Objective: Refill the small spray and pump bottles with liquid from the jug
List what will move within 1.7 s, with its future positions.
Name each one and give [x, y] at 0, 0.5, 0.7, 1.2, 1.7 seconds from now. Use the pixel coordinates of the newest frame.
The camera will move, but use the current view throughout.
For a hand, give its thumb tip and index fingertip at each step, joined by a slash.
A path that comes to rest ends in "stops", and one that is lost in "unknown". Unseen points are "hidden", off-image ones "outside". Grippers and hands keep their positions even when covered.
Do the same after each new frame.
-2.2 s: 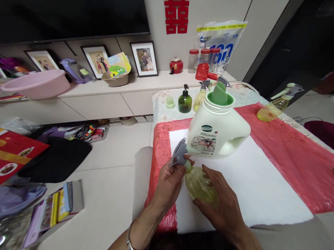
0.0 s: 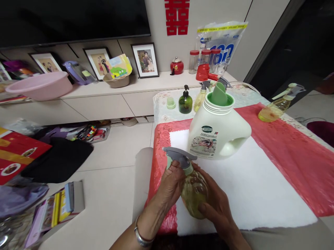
left hand: [182, 168]/[186, 162] [182, 166]/[193, 158] [188, 169]/[192, 162] [185, 168]/[187, 160] [187, 174]/[188, 160]
right hand: [201, 205]/[196, 167] [198, 199]/[198, 167] [195, 199]/[199, 167] [198, 202]/[197, 170] [200, 204]/[196, 170]

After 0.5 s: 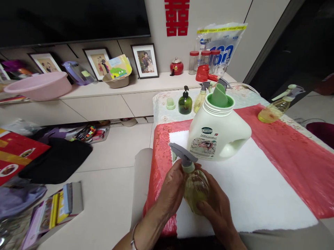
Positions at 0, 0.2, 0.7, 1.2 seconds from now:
left hand: [182, 167]/[193, 160] [188, 170]/[191, 163] [185, 170]/[187, 162] [187, 176]/[188, 161]

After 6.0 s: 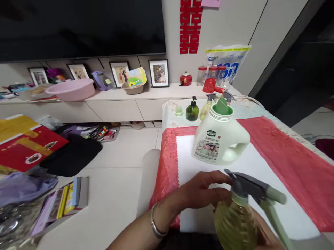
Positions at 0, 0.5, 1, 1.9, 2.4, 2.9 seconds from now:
yellow ribbed spray bottle body: [235, 226] [226, 218] [214, 208] [262, 165] [293, 136] [267, 107]
grey and green trigger spray head: [249, 189] [220, 171] [214, 167] [162, 135] [195, 162] [197, 164]
left hand: [236, 195]/[241, 186] [217, 184]/[223, 178] [214, 182]/[218, 173] [168, 149]/[167, 138] [203, 170]/[201, 165] [204, 173]/[203, 166]

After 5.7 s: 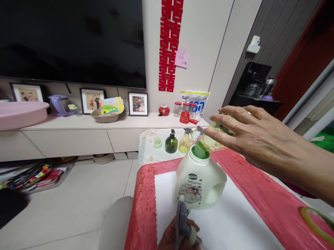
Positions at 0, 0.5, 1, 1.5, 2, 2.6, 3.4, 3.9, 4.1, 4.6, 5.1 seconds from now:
yellow ribbed spray bottle body: [220, 133] [221, 134] [240, 149] outside outside outside outside outside outside outside outside
grey and green trigger spray head: hidden hidden [181, 221] [158, 205] [150, 203] [164, 219] [166, 217] [164, 219] [164, 223] [161, 232] [156, 226]
right hand: [226, 136]/[207, 131] [228, 135]/[207, 131] [241, 157]/[233, 132] outside/[240, 221] outside/[222, 230] outside/[197, 228] outside/[197, 229] outside/[196, 233] outside/[194, 235] outside/[192, 239] outside/[189, 240]

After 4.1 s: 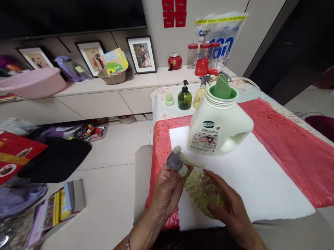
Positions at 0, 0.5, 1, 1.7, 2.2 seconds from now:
grey and green trigger spray head: [176, 162] [174, 167] [169, 163] [177, 160] [179, 155]
left hand: [179, 172]/[182, 163] [182, 174]/[183, 162] [178, 171]/[181, 162] [180, 172]/[189, 164] [181, 169]/[188, 162]

